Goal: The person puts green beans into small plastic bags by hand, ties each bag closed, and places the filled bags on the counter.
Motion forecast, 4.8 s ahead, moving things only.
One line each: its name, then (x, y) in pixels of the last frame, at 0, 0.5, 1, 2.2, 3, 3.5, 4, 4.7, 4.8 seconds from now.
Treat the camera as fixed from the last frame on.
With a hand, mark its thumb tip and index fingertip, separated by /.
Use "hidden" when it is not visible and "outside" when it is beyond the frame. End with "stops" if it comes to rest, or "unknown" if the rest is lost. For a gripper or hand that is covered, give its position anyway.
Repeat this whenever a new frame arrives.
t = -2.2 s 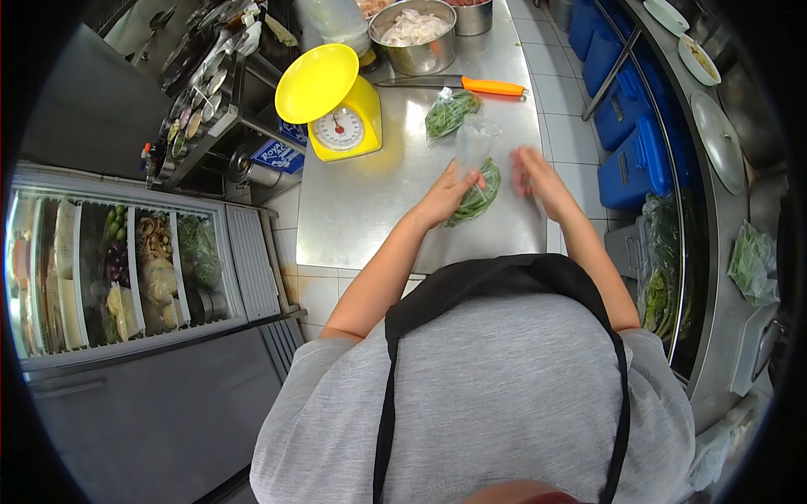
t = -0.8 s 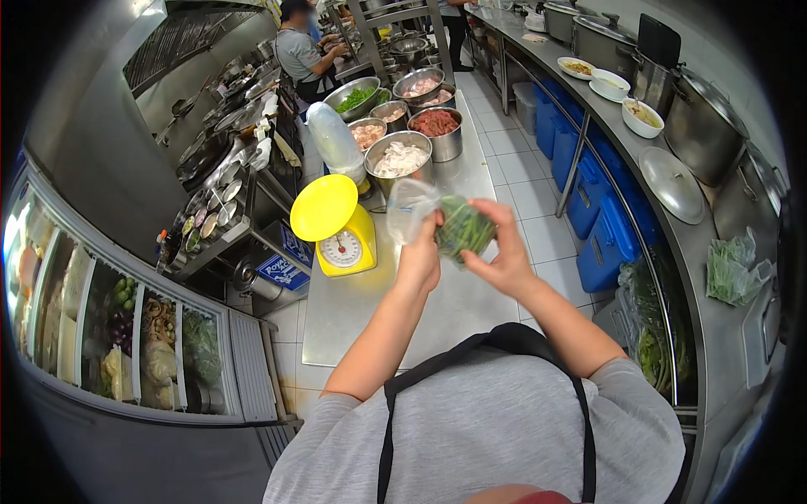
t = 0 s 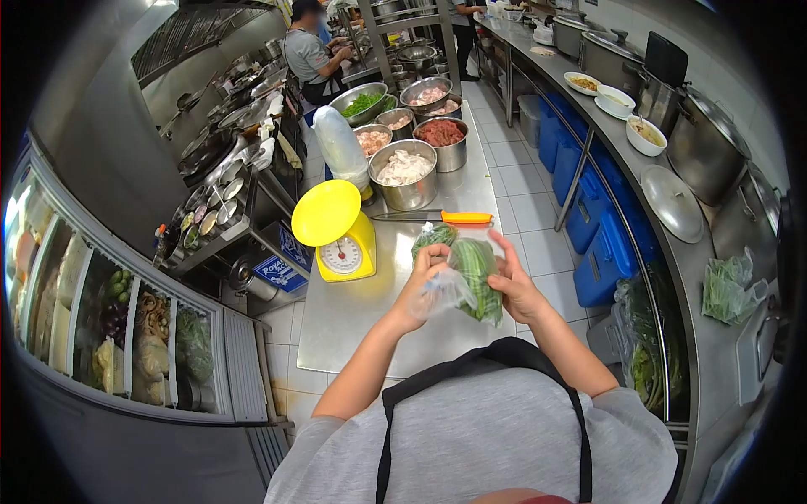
clear plastic bag of green beans: (473, 278) (472, 282) (446, 265) (445, 311) (454, 267) (457, 275) (449, 326) (449, 336) (442, 336)
left hand: (450, 278)/(453, 260) (452, 292)/(457, 271) (411, 242)/(424, 237) (445, 292)/(441, 295) (432, 276)/(433, 280) (443, 282)/(438, 284) (439, 307)/(437, 308) (446, 319)/(440, 314) (444, 320)/(441, 314)
right hand: (488, 275)/(500, 227) (500, 274)/(469, 213) (500, 229)/(470, 224) (450, 292)/(457, 285) (436, 297)/(445, 309) (445, 300)/(454, 300) (455, 300)/(456, 312) (462, 304)/(455, 306) (456, 311)/(449, 308)

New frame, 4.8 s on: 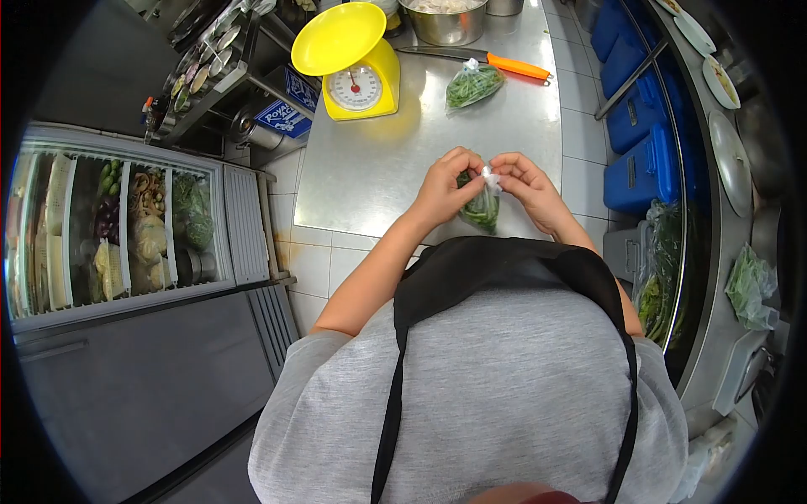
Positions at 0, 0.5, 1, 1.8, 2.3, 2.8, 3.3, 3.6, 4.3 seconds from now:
clear plastic bag of green beans: (479, 203) (478, 197) (480, 191) (481, 190) (479, 188) (480, 185) (453, 164) (430, 102) (436, 87)
left hand: (484, 182)/(482, 174) (478, 179)/(480, 172) (479, 176)/(477, 169) (473, 172)/(473, 159) (463, 165)/(462, 159) (476, 187)/(472, 180) (447, 170)/(428, 152) (424, 108)/(409, 105) (442, 151)/(423, 129)
right hand: (503, 174)/(493, 167) (486, 192)/(490, 180) (483, 170)/(487, 167) (480, 171)/(484, 166) (478, 174)/(478, 168) (483, 185)/(480, 174) (609, 165)/(604, 161) (729, 259)/(730, 263) (746, 301)/(743, 303)

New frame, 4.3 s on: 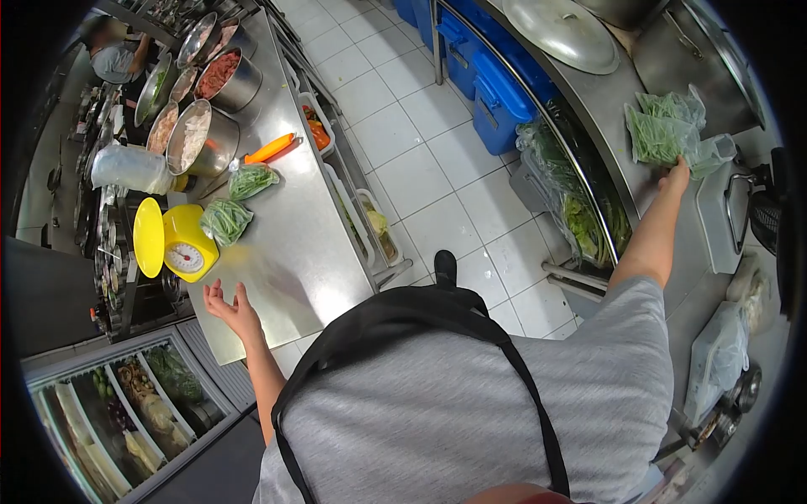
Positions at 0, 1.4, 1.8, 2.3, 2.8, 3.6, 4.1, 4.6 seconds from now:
clear plastic bag of green beans: (657, 136) (215, 351) (210, 348) (203, 352) (211, 326) (192, 345) (214, 363) (208, 384)
left hand: (238, 284)/(216, 280) (212, 318)/(205, 314) (226, 315)/(218, 315) (178, 331)/(161, 322) (221, 290)/(206, 277) (204, 327)/(199, 324) (222, 334)/(217, 336) (242, 334)/(271, 321)
right hand: (678, 151)/(677, 155) (261, 292)/(257, 284) (239, 313)/(224, 286) (222, 309)/(219, 300) (217, 277)/(219, 263) (245, 297)/(242, 289) (253, 313)/(233, 301) (206, 340)/(195, 333)

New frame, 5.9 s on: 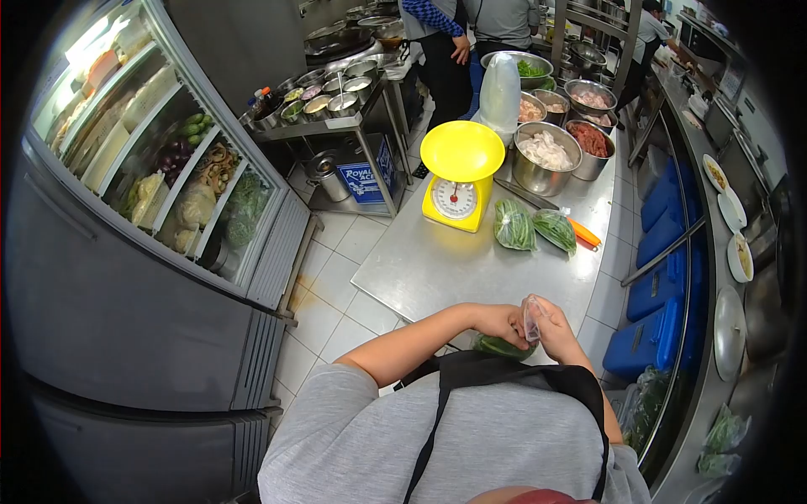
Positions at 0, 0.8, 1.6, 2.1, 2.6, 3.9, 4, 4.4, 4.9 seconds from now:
clear plastic bag of green beans: (506, 341) (509, 342) (549, 268) (564, 252) (596, 243) (601, 261) (601, 268) (581, 269) (543, 330)
left hand: (525, 347)/(529, 344) (527, 349)/(533, 353) (558, 238)/(563, 232) (551, 198)/(560, 216) (588, 188)/(594, 196) (575, 209)/(583, 230) (581, 226)/(583, 241) (568, 213)/(564, 243) (564, 304)/(554, 316)
right hand: (530, 302)/(521, 318) (533, 311)/(518, 318) (575, 245)/(590, 210) (649, 229)/(639, 206) (606, 233)/(632, 214) (622, 268)/(565, 267) (624, 262)/(576, 255) (575, 293)/(609, 249) (587, 281)/(571, 282)

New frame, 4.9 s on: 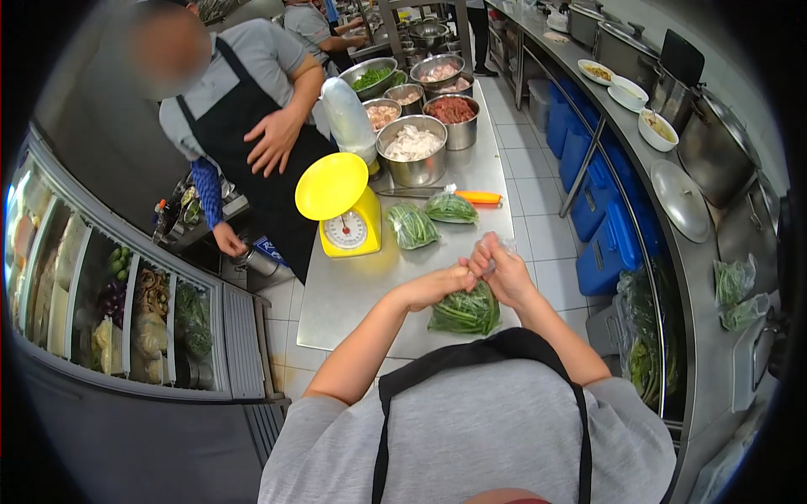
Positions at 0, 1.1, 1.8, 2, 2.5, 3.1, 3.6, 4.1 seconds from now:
clear plastic bag of green beans: (465, 309) (476, 259) (459, 291) (456, 303) (454, 312) (468, 317) (457, 326) (469, 318)
left hand: (474, 275)/(473, 289) (445, 266)/(446, 268) (447, 278)/(443, 279) (449, 287)/(446, 284) (451, 302)/(452, 295) (453, 293)/(452, 292) (462, 306)/(457, 302) (473, 329)/(472, 290)
right hand: (482, 245)/(468, 253) (449, 284)/(448, 298) (454, 275)/(457, 276) (455, 276)/(455, 285) (459, 297)/(456, 283) (457, 302)/(463, 297) (463, 300)/(468, 298) (551, 274)/(560, 262)

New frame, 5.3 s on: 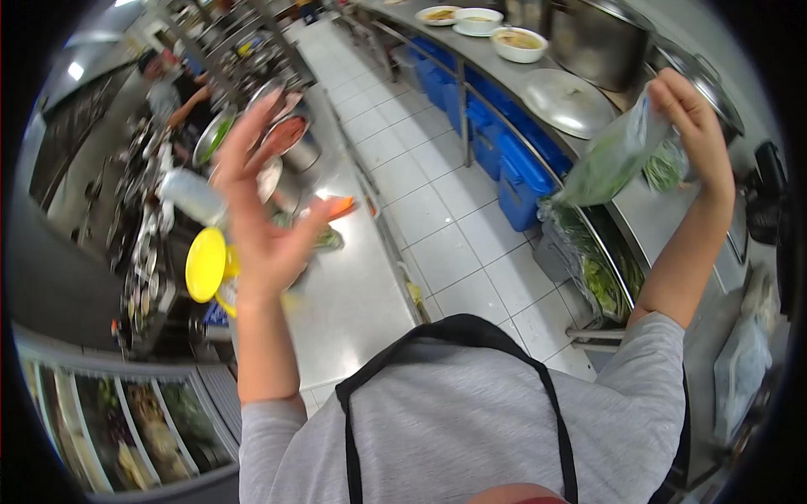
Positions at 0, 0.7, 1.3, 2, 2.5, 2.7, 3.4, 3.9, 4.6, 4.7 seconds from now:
clear plastic bag of green beans: (608, 164) (177, 362) (177, 362) (224, 358) (234, 353) (221, 355) (256, 349) (236, 353) stops
left hand: (344, 199)/(259, 111) (226, 299)/(190, 262) (215, 301)/(206, 299) (248, 327)/(237, 325) (256, 312)/(253, 320) (268, 316)/(265, 319) (273, 328)/(267, 309) (269, 327)/(263, 308) (287, 344)/(242, 295) (290, 360)/(270, 301)
right hand: (653, 87)/(660, 106) (209, 235)/(235, 221) (227, 239)/(248, 227) (298, 275)/(305, 268) (302, 274)/(306, 264) (274, 304)/(274, 294) (306, 316)/(309, 316) (287, 308)/(286, 304) (273, 308)/(266, 303) (257, 323)/(256, 321)

